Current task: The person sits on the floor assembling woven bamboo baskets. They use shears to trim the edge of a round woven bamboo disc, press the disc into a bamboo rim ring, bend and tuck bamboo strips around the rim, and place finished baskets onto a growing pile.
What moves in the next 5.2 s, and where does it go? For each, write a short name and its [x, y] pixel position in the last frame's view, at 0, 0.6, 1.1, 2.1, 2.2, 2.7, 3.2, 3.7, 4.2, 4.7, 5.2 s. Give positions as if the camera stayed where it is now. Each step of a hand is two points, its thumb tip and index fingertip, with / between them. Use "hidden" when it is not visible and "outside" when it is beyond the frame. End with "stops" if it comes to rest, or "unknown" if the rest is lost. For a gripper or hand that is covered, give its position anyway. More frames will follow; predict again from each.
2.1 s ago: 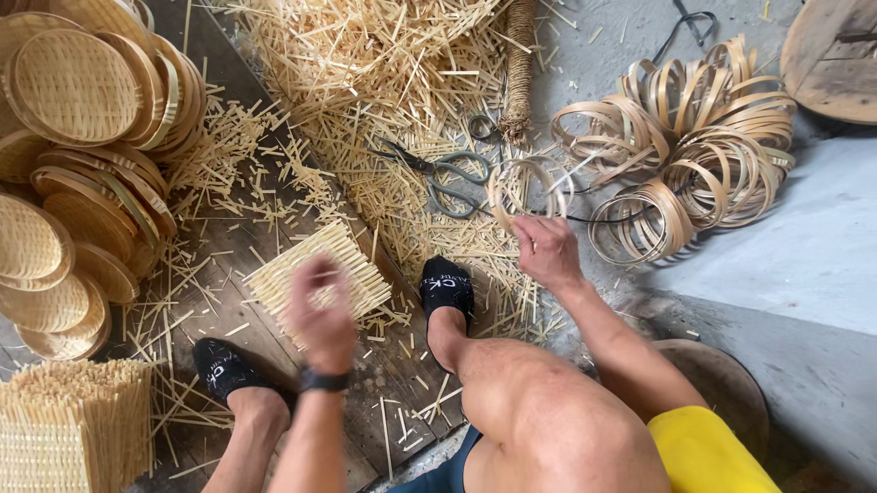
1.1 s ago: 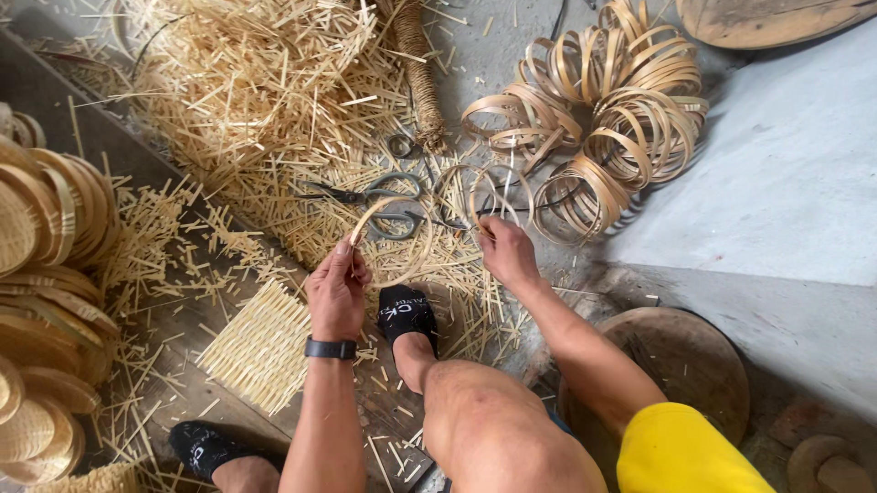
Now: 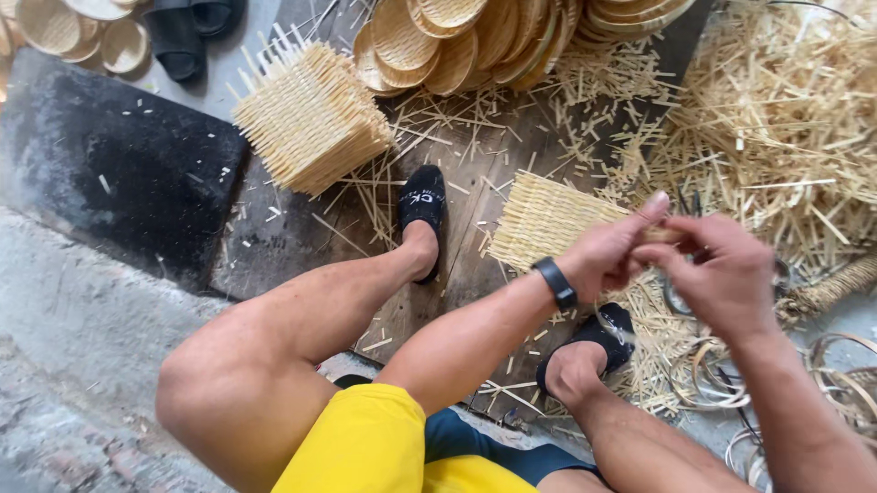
large metal shears: [688, 264] [688, 264] [688, 264] [688, 264] [688, 264] [688, 264] [688, 264] [688, 264] [688, 264] [626, 177] [591, 211]
woven bamboo mat (basket base): [551, 226] [551, 226] [551, 226] [551, 226] [551, 226] [551, 226] [536, 184] [532, 179] [569, 118] [547, 119] [559, 133]
round wooden mould with block knob: hidden hidden hidden hidden hidden hidden hidden hidden [623, 76] [620, 88] [636, 94]
thin bamboo rim ring: [644, 281] [593, 250] [558, 203] [526, 206] [535, 212] [526, 186] [530, 128] [561, 120] hidden hidden hidden
left hand: [652, 198]/[635, 251] [589, 183]/[571, 194] [526, 183]/[523, 177] [498, 180]/[494, 173] [509, 180]/[505, 173] [512, 155]/[521, 140] [553, 81]/[554, 85] [588, 79]/[573, 91] [604, 97]/[611, 90] [622, 107]/[629, 67] [623, 121]/[653, 100]
right hand: [652, 248]/[666, 224] [651, 208]/[634, 239] [597, 202]/[600, 201] [570, 208]/[567, 208] [567, 214]/[570, 214] [559, 181]/[568, 187] [507, 157]/[498, 175] [587, 106]/[587, 118] [800, 156]/[815, 147] [713, 160]/[720, 159] [682, 167]/[710, 159]

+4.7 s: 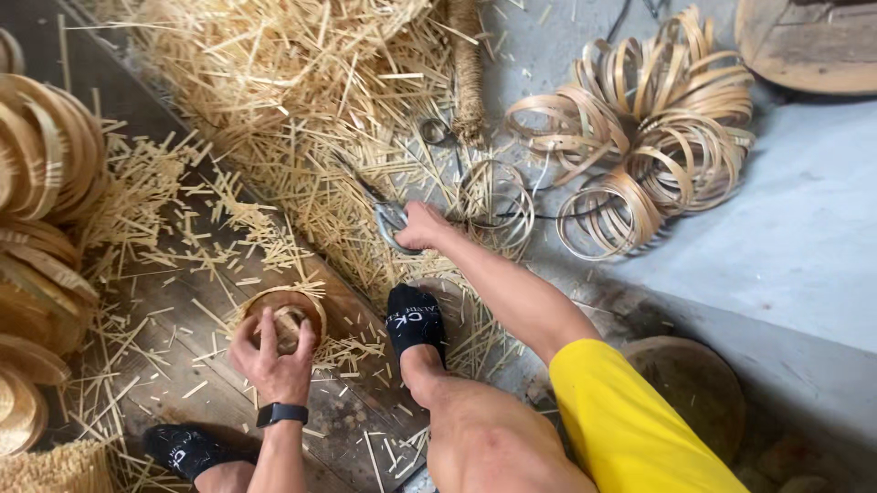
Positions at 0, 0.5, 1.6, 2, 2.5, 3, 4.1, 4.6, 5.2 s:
large metal shears: [384, 208] [401, 259] [397, 207] [393, 212] [400, 218] [371, 226] [358, 235] [338, 243] [346, 241]
woven bamboo mat (basket base): [285, 312] [300, 307] [281, 283] [276, 280] [283, 285] [295, 294] [282, 297] [284, 304] [288, 309]
round wooden mould with block knob: [284, 323] [300, 317] [280, 291] [275, 286] [282, 291] [296, 297] [283, 301] [284, 308] [293, 314]
left hand: [306, 323]/[265, 309] [320, 335]/[312, 311] [304, 304]/[258, 288] [290, 299]/[234, 288] [294, 304]/[242, 291] [283, 325]/[269, 286] [299, 319]/[251, 301] [283, 340]/[265, 300] [275, 350]/[274, 305]
right hand: [404, 241]/[406, 223] [395, 291]/[401, 251] [351, 241]/[368, 212] [368, 219]/[374, 209] [369, 252]/[375, 214] [358, 239]/[359, 217] [354, 251]/[359, 223] [345, 256]/[338, 226] [354, 254]/[356, 223]

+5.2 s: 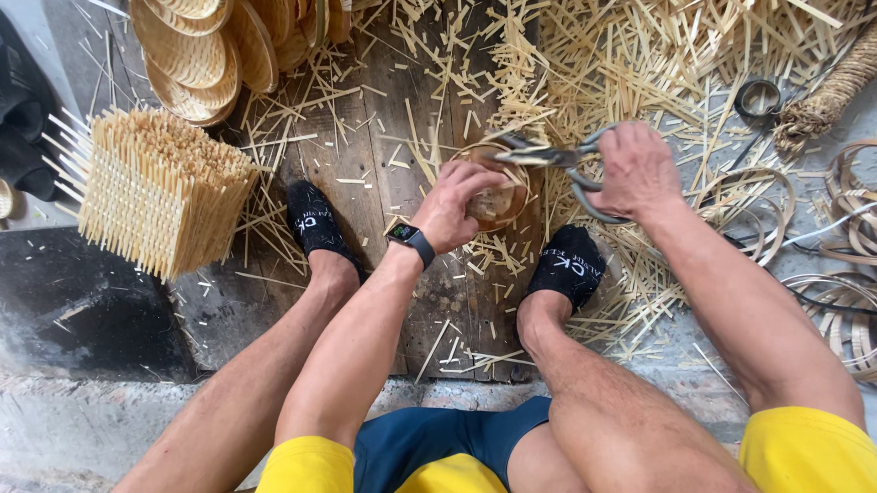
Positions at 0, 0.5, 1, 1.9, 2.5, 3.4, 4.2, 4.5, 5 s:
large metal shears: [559, 159] [551, 163] [566, 156] [646, 142] stops
woven bamboo mat (basket base): [488, 188] [487, 189] [486, 193] [504, 215] [500, 214] [453, 201] [135, 34] stops
woven bamboo mat (basket base): hidden hidden hidden hidden hidden hidden hidden [112, 182] outside
round wooden mould with block knob: [491, 196] [490, 194] [487, 199] [504, 221] [501, 214] [512, 215] [459, 197] [457, 183] [461, 191]
thin bamboo rim ring: hidden hidden hidden [507, 209] [500, 216] [448, 205] [135, 34] stops
left hand: [462, 218]/[498, 178] [459, 217]/[502, 187] [470, 224]/[501, 203] [483, 189]/[475, 170] [464, 228]/[470, 227] [434, 154]/[445, 157] [399, 185]/[386, 155] [173, 220]/[92, 190] outside
right hand: [582, 183]/[615, 154] [586, 172]/[601, 158] [582, 176]/[614, 155] [534, 193]/[537, 191] [540, 222]/[539, 223] [522, 206]/[508, 188] [482, 194]/[482, 173] [486, 195]/[484, 180] [518, 191]/[516, 184]

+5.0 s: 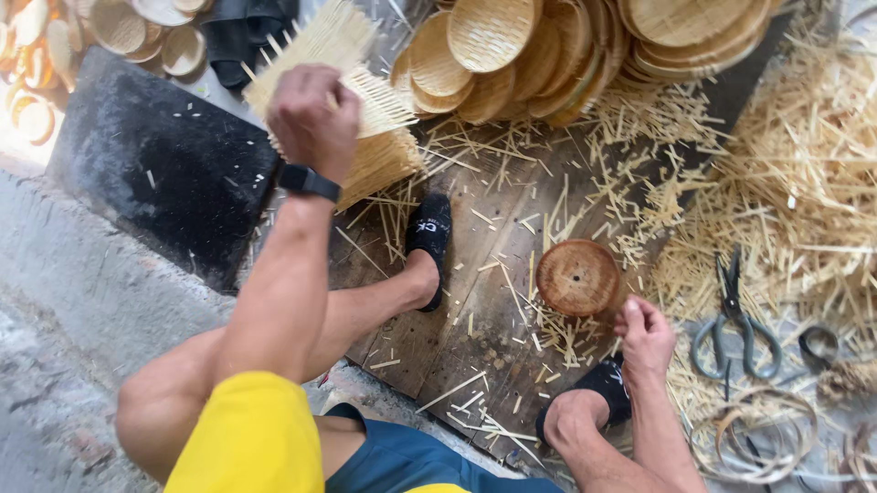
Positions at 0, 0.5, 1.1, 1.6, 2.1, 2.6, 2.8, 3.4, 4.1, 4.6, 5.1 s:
woven bamboo mat (basket base): [312, 62] [578, 290] [536, 289] [533, 308] stops
woven bamboo mat with long loose ends: [367, 103] [367, 177] stops
thin bamboo rim ring: [756, 433] [756, 433] [756, 433] [746, 476] outside [559, 425] [556, 321] [538, 328] [538, 317] [528, 308] [530, 308]
left hand: [339, 82]/[341, 78] [569, 339]/[569, 296] [516, 280]/[508, 265] [509, 282]/[483, 245] [691, 409]/[684, 422] [543, 370]/[542, 429] [460, 299]/[484, 326] [506, 281]/[503, 307] [507, 296]/[506, 288] [497, 284]/[495, 278] [499, 285]/[498, 276]
right hand: [628, 303]/[625, 298] [607, 308]/[614, 302] [594, 314]/[618, 309] [735, 479]/[743, 463] outside [540, 440]/[566, 430] [656, 426]/[598, 426] [596, 356]/[585, 356] [582, 336]/[585, 329] [566, 324]/[573, 321] [565, 325]/[576, 320]

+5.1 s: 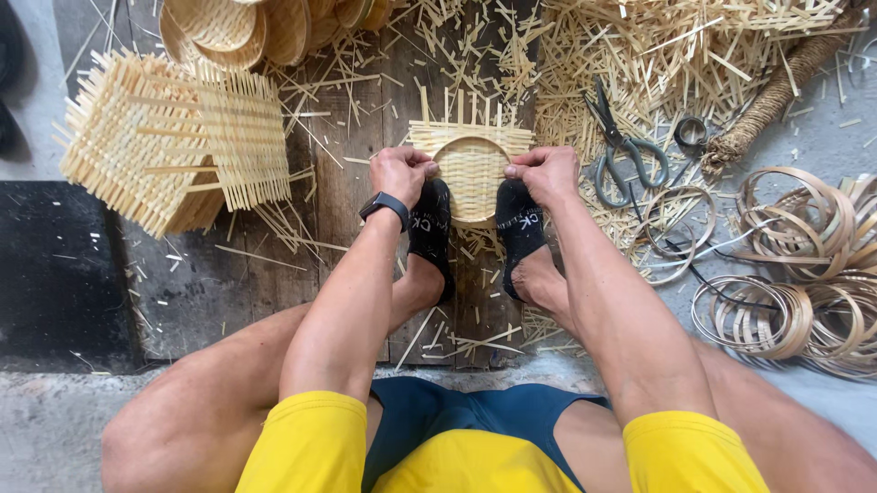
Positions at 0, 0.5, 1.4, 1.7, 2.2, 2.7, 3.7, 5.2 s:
large metal shears: [618, 148] [618, 148] [618, 148] [618, 148] [633, 143] [655, 161] [572, 153] [561, 157]
woven bamboo mat (basket base): [470, 171] [472, 172] [466, 171] [488, 162] [496, 159] [506, 149] [517, 158] [505, 153]
round wooden mould with block knob: hidden hidden hidden [496, 174] [503, 161] [513, 148] [521, 158] [510, 155]
thin bamboo rim ring: [471, 178] [470, 170] [474, 158] hidden hidden hidden hidden hidden
left hand: [433, 165]/[428, 158] [479, 128]/[481, 120] [489, 136]/[483, 117] [486, 205]/[496, 192] [536, 179]/[513, 136] [529, 178]/[535, 124] [540, 180]/[543, 140] [536, 171]/[531, 131]
right hand: [508, 172]/[515, 163] [459, 206]/[456, 222] [518, 125]/[528, 136] [702, 176]/[720, 170] [635, 179]/[665, 150] [632, 178]/[625, 191] [589, 167]/[618, 153] [599, 163]/[608, 164]

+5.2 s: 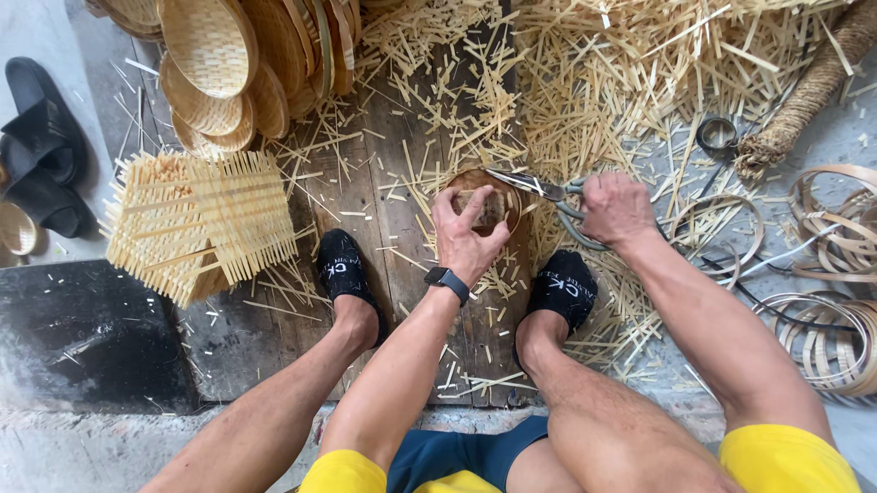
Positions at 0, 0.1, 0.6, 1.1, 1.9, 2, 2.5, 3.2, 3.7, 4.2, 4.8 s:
large metal shears: [551, 193] [563, 188] [561, 187] [558, 190] [551, 188] [559, 189] [556, 180] [617, 166] stops
woven bamboo mat (basket base): [480, 203] [480, 200] [476, 201] [476, 200] [477, 204] [478, 203] [482, 201] [496, 222] [494, 216] [481, 193] [419, 196]
round wooden mould with block knob: [481, 207] [480, 205] [476, 206] [476, 204] [480, 207] [479, 206] [483, 205] [496, 227] [492, 216] [502, 220] [534, 211]
thin bamboo rim ring: hidden hidden hidden hidden hidden hidden hidden [498, 212] [494, 217] [482, 193] [420, 196]
left hand: [503, 226]/[489, 187] [504, 227]/[487, 188] [497, 231]/[486, 186] [499, 227]/[461, 179] [480, 232]/[488, 185] [476, 235]/[489, 190] [490, 237]/[509, 201] [475, 191]/[476, 180] [456, 224]/[465, 224] [470, 206]/[469, 195] [379, 152]/[390, 158]
right hand: [592, 197]/[602, 198] [593, 196]/[613, 197] [596, 196]/[607, 196] [595, 200]/[601, 201] [589, 197]/[598, 191] [587, 199]/[599, 191] [580, 205]/[608, 180] [530, 214]/[538, 213] [525, 228]/[526, 231] [520, 222]/[516, 210] [559, 205]/[535, 200]

